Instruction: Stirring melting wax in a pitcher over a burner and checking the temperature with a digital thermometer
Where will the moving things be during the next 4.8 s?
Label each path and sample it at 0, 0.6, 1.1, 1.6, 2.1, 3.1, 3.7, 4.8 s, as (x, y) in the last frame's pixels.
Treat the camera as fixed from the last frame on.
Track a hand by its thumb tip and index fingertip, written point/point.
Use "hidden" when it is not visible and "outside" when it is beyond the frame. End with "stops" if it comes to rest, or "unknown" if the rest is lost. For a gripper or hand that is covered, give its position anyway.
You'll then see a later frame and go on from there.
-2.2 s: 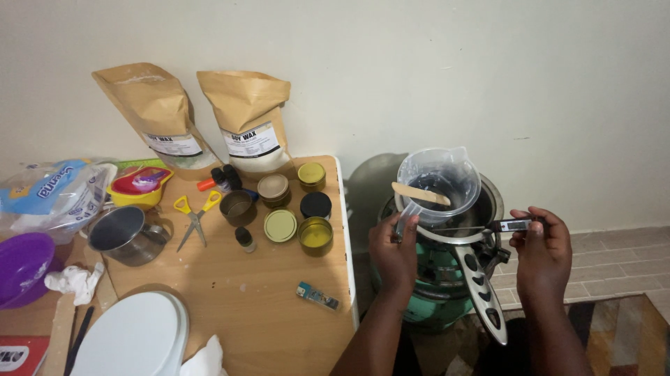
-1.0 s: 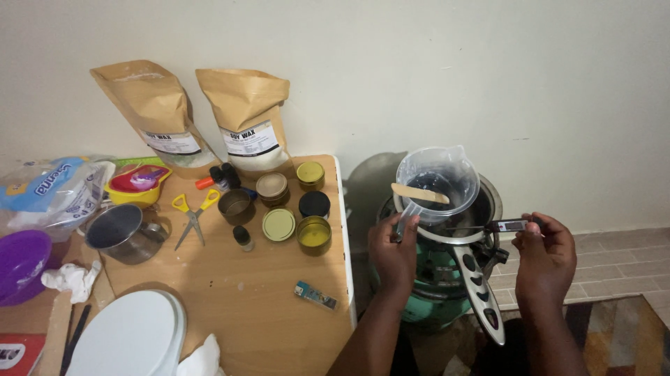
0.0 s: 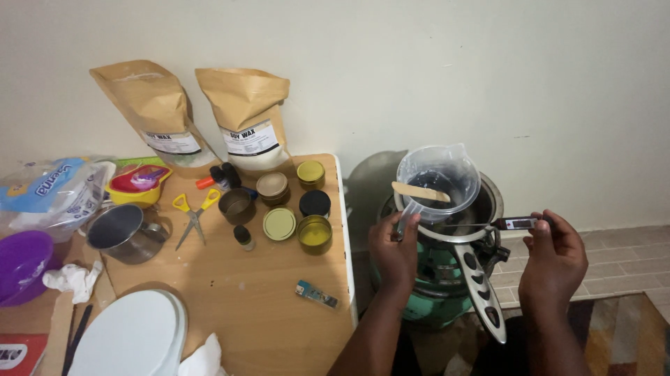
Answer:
right hand: (542, 225)/(546, 215) (536, 218)/(541, 206) (534, 221)/(538, 209) (539, 218)/(541, 205) (536, 220)/(540, 207) stops

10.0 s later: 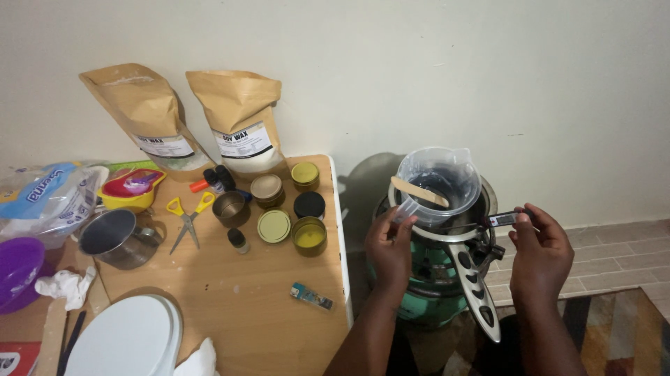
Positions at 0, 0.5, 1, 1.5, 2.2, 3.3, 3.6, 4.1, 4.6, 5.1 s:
left hand: (414, 220)/(405, 209) (414, 220)/(404, 208) (413, 220)/(406, 208) (411, 220)/(402, 210) (411, 220)/(400, 209) (398, 227)/(392, 206) (397, 227)/(393, 206) (398, 227)/(392, 206) (400, 222)/(394, 208) (402, 221)/(391, 209)

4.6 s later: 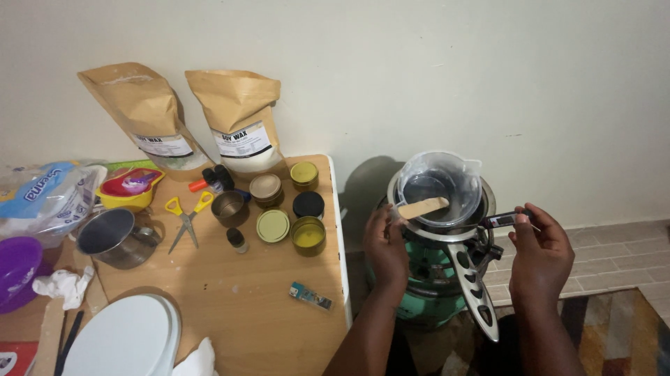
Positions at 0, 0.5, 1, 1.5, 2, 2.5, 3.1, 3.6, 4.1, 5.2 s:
clear plastic pitcher with wooden stir stick: (440, 189) (427, 181) stops

